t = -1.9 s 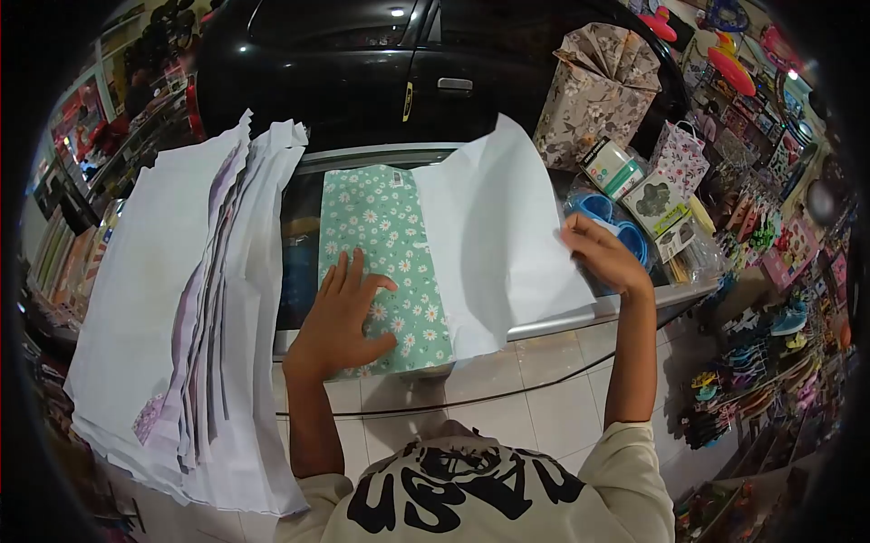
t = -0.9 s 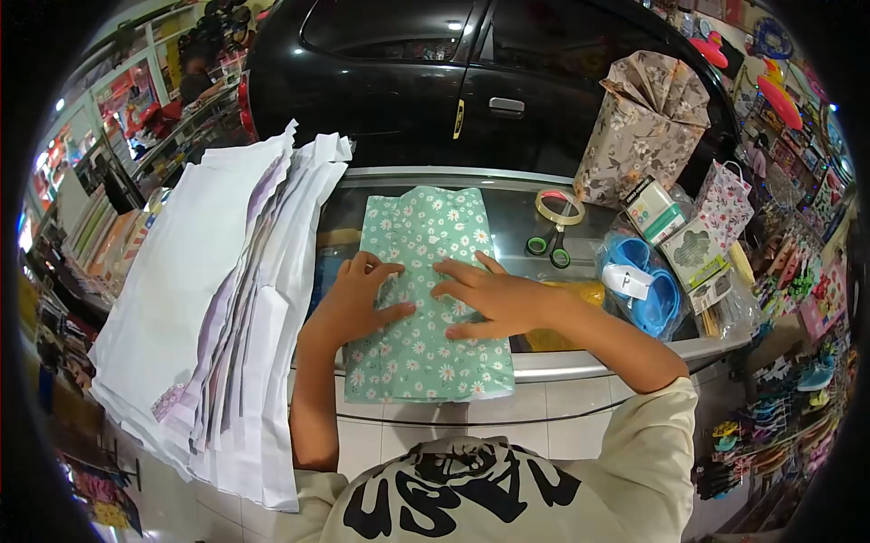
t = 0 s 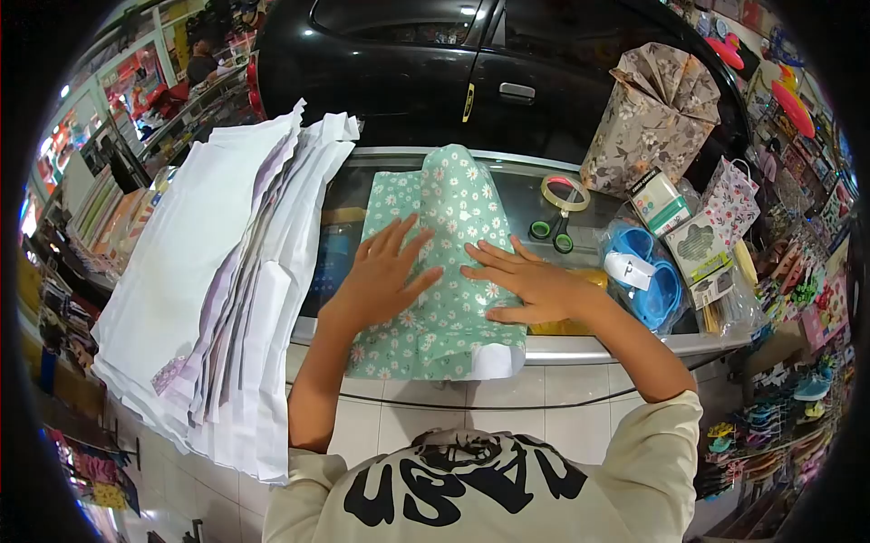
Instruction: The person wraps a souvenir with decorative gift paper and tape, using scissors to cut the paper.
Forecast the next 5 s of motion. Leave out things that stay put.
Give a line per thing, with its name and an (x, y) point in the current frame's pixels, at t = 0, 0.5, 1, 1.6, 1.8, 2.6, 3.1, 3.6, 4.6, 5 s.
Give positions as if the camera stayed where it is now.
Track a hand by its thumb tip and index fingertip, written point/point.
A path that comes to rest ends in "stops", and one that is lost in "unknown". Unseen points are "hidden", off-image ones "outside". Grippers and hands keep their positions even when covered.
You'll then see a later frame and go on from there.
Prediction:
right hand: (489, 318)/(469, 273) (436, 232)/(444, 195) (445, 235)/(452, 198) (426, 224)/(438, 188) (427, 223)/(440, 188) (450, 220)/(451, 163) (462, 202)/(482, 183) (462, 197)/(495, 178) (455, 328)/(456, 283) (470, 221)/(472, 193)

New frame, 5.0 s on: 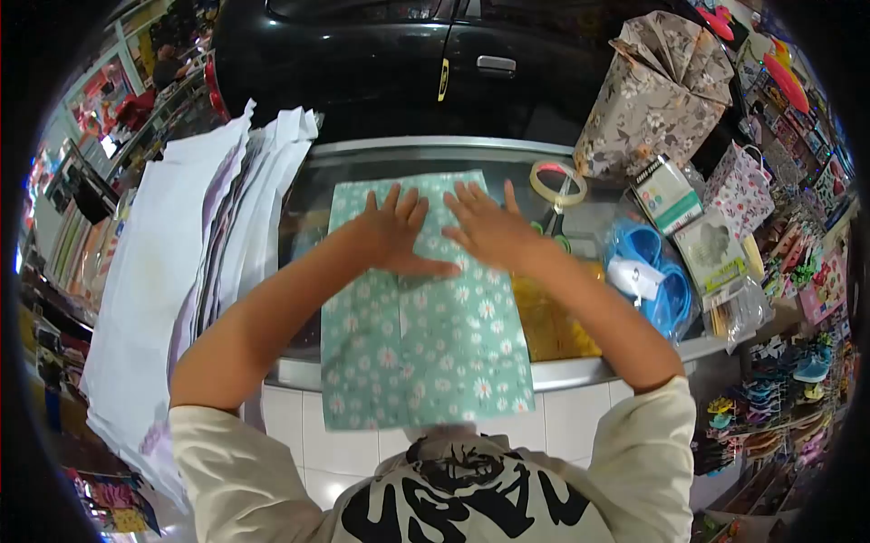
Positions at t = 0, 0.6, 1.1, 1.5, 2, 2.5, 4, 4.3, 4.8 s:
green daisy-print wrapping paper: (421, 292) (415, 264) (412, 254) (411, 253) (412, 253) (415, 273) (404, 242) stops
left hand: (452, 279)/(414, 200) (454, 276)/(421, 205) (452, 274)/(422, 213) (453, 272)/(416, 210) (451, 279)/(419, 208) (450, 285)/(432, 195) (448, 217)/(455, 186) stops
right hand: (448, 228)/(449, 192) (445, 239)/(451, 204) (445, 239)/(446, 193) (445, 239)/(446, 194) (437, 235)/(453, 188) (441, 225)/(479, 183) (458, 288)/(454, 240) (465, 369)/(469, 292) (474, 366)/(486, 288)

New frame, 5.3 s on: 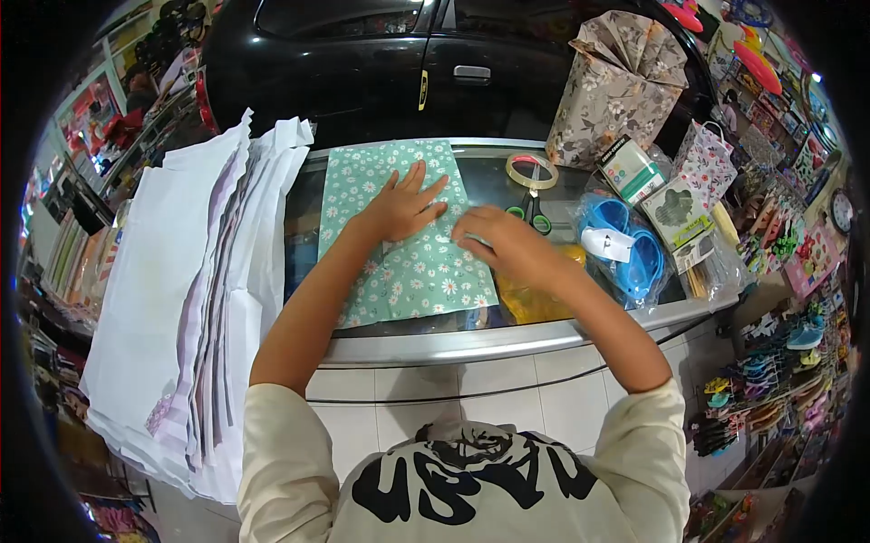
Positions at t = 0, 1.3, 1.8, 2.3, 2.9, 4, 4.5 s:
roll of clear tape: (531, 171) (531, 171) (531, 171) (531, 171) (531, 171) (505, 146) (459, 319)
left hand: (438, 210)/(445, 180) (442, 207)/(443, 176) (414, 279)/(395, 237) (393, 298)/(366, 267) (392, 300)/(357, 269) (387, 296)/(375, 259) (454, 365)/(425, 276)
right hand: (463, 243)/(459, 237) (579, 391)/(562, 372) (455, 296)/(443, 246) (448, 288)/(449, 261) (387, 273)/(390, 264) (516, 163)/(515, 153) (495, 282)/(470, 248)

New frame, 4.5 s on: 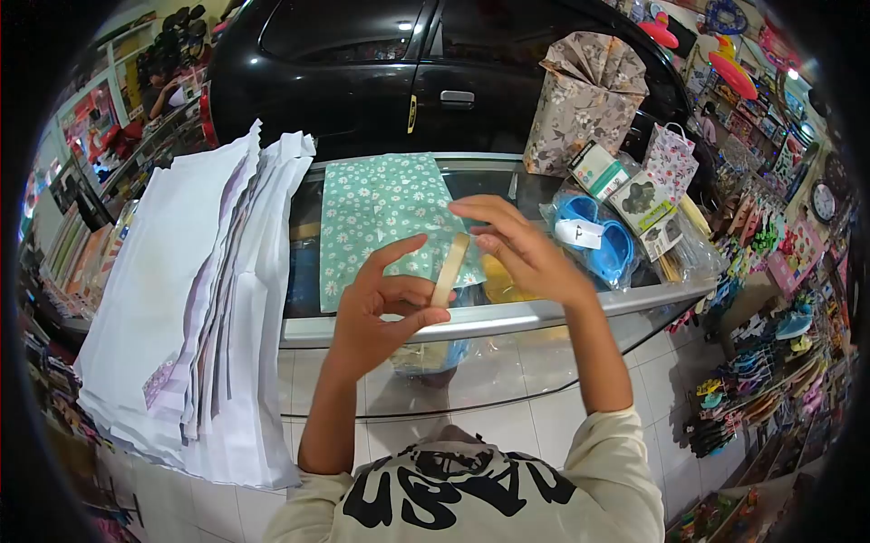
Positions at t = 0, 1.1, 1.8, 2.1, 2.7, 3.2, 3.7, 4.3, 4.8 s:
roll of clear tape: (449, 271) (548, 405) (537, 393) (520, 386) (496, 274) (480, 207) (485, 203) (496, 222) (547, 231)
green and black scissors: (513, 190) (513, 190) (513, 190) (513, 190) (500, 207) (522, 216) (577, 164) (559, 180) (607, 217)
left hand: (446, 317)/(420, 238) (560, 399)/(549, 369) (553, 375)/(550, 369) (565, 318)/(560, 313) (519, 88)/(508, 81) (491, 48)/(493, 47) (507, 52)/(509, 48) (542, 89)/(541, 87) (544, 80)/(552, 90)
right hand: (477, 244)/(455, 215) (595, 390)/(592, 384) (514, 426)/(514, 346) (499, 426)/(512, 331) (490, 212)/(501, 204) (505, 224)/(512, 223) (601, 201)/(577, 167) (590, 197)/(560, 175) (640, 244)/(619, 213)

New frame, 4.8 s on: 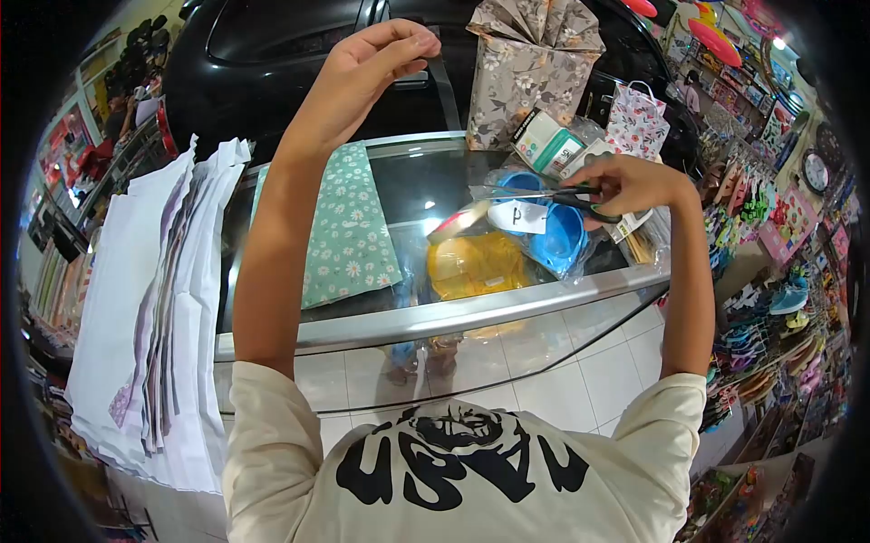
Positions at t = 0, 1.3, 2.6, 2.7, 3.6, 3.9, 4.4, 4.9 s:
green daisy-print wrapping paper: (330, 224) (330, 224) (330, 224) (312, 228) stops
roll of clear tape: (458, 221) (472, 239) stops
green and black scissors: (551, 194) (533, 273) hidden hidden (529, 239) stops
strip of clear tape: (446, 102) hidden (255, 188) (264, 209) (275, 242) (276, 223) (279, 225) (286, 169)
left hand: (414, 41)/(433, 51) (315, 168)/(316, 181) (294, 304)/(287, 280) (303, 316)/(292, 291) (307, 327)/(300, 299) (306, 324)/(299, 297) (306, 328)/(303, 297) (311, 284)/(296, 239)
right hand: (591, 225)/(566, 188) (478, 254)/(479, 206) (264, 200)/(254, 180) (273, 223)/(263, 202) (289, 262)/(270, 229) (286, 235)/(277, 199) (286, 226)/(278, 198) (311, 181)/(292, 148)

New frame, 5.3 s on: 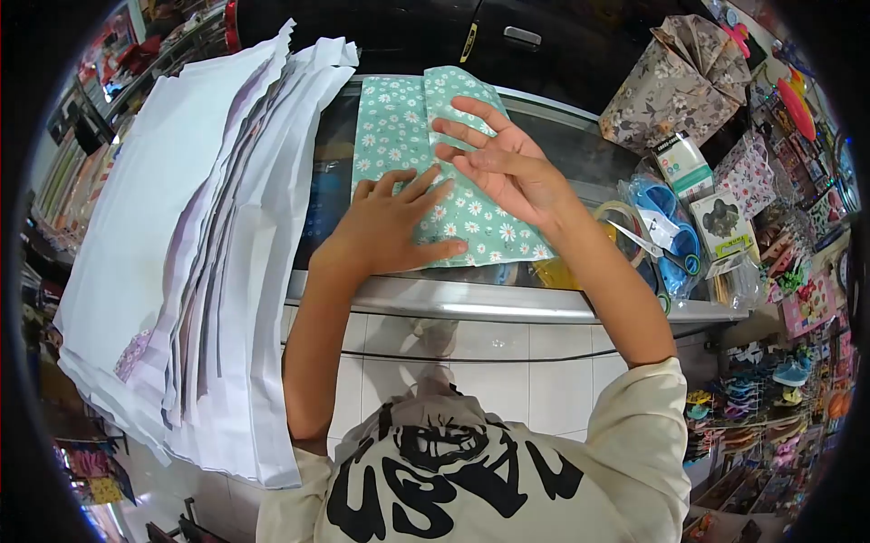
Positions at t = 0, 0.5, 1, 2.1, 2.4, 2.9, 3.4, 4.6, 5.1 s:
strip of clear tape: (449, 136) (543, 71) (433, 154) (428, 179) (428, 180) (428, 182) (429, 181) (421, 175) (427, 181)
left hand: (453, 254)/(443, 186) (502, 206)/(479, 154) (576, 281)/(535, 206) (566, 301)/(533, 227) (567, 301)/(534, 228) (567, 303)/(535, 229) (566, 302)/(531, 233) (565, 290)/(538, 231) (471, 293)/(444, 239)
right hand: (475, 159)/(451, 101) (558, 90)/(547, 57) (449, 171)/(431, 124) (438, 203)/(422, 163) (436, 212)/(423, 163) (437, 215)/(425, 164) (439, 211)/(427, 164) (433, 202)/(419, 155) (434, 208)/(423, 163)

